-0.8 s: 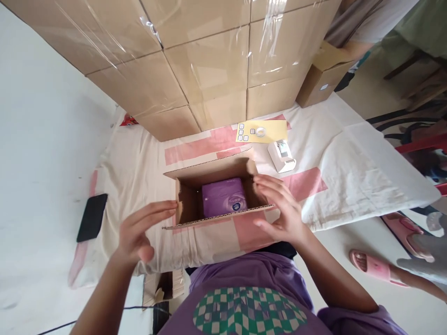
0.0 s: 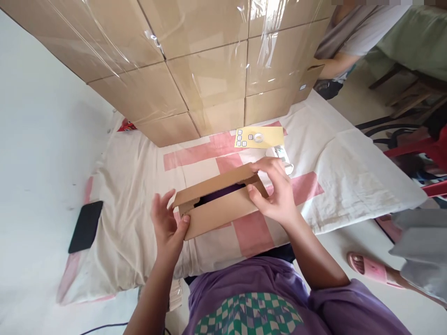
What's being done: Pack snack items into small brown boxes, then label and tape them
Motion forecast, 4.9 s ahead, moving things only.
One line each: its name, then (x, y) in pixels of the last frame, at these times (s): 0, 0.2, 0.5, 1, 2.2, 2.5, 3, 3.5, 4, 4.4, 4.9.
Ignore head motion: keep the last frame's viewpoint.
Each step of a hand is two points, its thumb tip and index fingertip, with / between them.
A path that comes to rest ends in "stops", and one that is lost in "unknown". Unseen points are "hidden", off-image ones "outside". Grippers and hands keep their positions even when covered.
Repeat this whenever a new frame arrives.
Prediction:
small brown cardboard box: (220, 198) (219, 198) (219, 192) (216, 188) (213, 176) (216, 172) (209, 171) stops
left hand: (184, 212)/(167, 192) (189, 215)/(195, 207) (232, 220)/(229, 194) (225, 206)/(227, 185) (238, 186)/(233, 165) (241, 182)/(234, 161) (283, 201)/(293, 187) (285, 174)/(284, 149) (287, 174)/(279, 147) (286, 173)/(279, 147) (287, 168)/(278, 146)
right hand: (251, 185)/(249, 169) (254, 189)/(251, 188) (255, 189)/(249, 187) (253, 184)/(243, 183) (247, 177)/(243, 158) (267, 167)/(261, 155) (300, 156)/(295, 160) (290, 160)/(289, 164) (285, 160)/(303, 161) (288, 166)/(299, 171) (288, 171)/(301, 182)

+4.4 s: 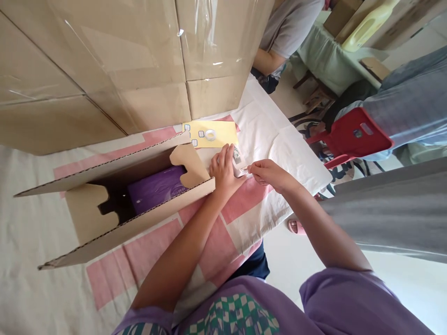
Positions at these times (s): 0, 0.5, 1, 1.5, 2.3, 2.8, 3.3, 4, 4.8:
small brown cardboard box: (133, 200) (133, 200) (133, 200) (133, 200) (133, 200) (133, 200) (133, 200) (145, 204) (145, 198)
piece of clear tape: (245, 169) (246, 177) (245, 174) (246, 177) (247, 178) (256, 196) (223, 257) (21, 248) (42, 207)
left hand: (242, 174)/(233, 146) (243, 169)/(232, 146) (244, 171)/(232, 146) (243, 169)/(232, 146) (240, 172)/(231, 146) (248, 187)/(247, 167) (220, 260)/(223, 264) (24, 255)/outside (91, 220)/(15, 218)
right hand: (244, 170)/(255, 174) (245, 175)/(257, 185) (246, 171)/(248, 181) (249, 174)/(251, 185) (245, 178)/(247, 188) (255, 195)/(254, 205) (221, 267)/(225, 265) (200, 190)/(194, 173) (186, 174)/(155, 134)

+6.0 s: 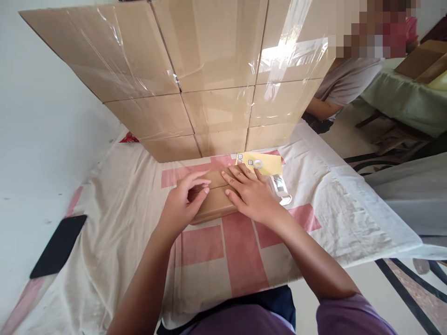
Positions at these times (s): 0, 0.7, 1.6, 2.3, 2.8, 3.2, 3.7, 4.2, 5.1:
small brown cardboard box: (218, 197) (220, 197) (217, 197) (215, 197) (214, 197) (205, 199) (211, 199) stops
piece of clear tape: (209, 185) (225, 185) (228, 184) (229, 183) (215, 201) stops
left hand: (208, 189)/(207, 177) (220, 186)/(217, 188) (219, 185)/(216, 189) (220, 183)/(218, 176) (220, 185)/(216, 176) (204, 195)/(202, 185) (211, 201)/(212, 195) (212, 222)/(213, 197) (211, 221)/(211, 197)
right hand: (227, 190)/(222, 173) (227, 190)/(222, 173) (227, 190)/(222, 174) (227, 190)/(221, 176) (235, 184)/(228, 171) (271, 153)/(266, 156) (248, 164)/(247, 160) (252, 170)/(250, 169) (255, 165)/(252, 166)

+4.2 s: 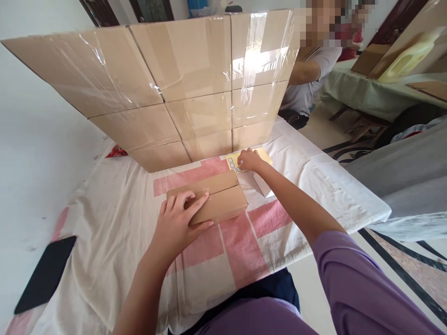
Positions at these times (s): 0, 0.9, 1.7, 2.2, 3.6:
small brown cardboard box: (207, 199) (208, 200) (200, 203) (198, 209) (207, 208)
small white label sticker: hidden hidden (258, 194) (244, 201) (241, 204)
left hand: (208, 218)/(206, 194) (207, 218)/(204, 195) (184, 227)/(183, 201) (184, 231)/(186, 206) (191, 231)/(192, 204)
right hand: (241, 167)/(240, 167) (243, 162)/(241, 164) (254, 199)/(253, 196) (244, 203)/(246, 202) (239, 206)/(243, 190)

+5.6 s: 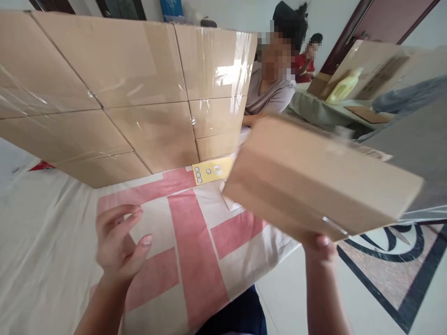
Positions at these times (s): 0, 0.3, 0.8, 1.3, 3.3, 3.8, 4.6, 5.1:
small brown cardboard box: hidden (274, 147) (255, 137) (252, 137) (249, 140) (252, 145) (252, 138) (252, 139)
left hand: (151, 231)/(145, 217) (163, 251)/(169, 239) (169, 248)/(177, 240) (244, 147)/(246, 132) unknown

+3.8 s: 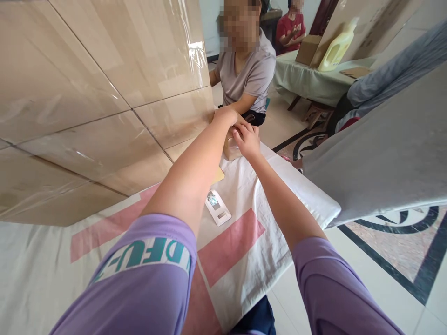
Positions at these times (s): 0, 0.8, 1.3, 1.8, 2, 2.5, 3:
small brown cardboard box: (234, 141) (233, 134) (234, 135) (233, 135) (230, 132) hidden hidden
right hand: (233, 129)/(233, 126) (232, 129)/(234, 125) (232, 129)/(232, 120) (225, 131)/(232, 124) (220, 132)/(230, 119) (210, 137)/(213, 133) outside

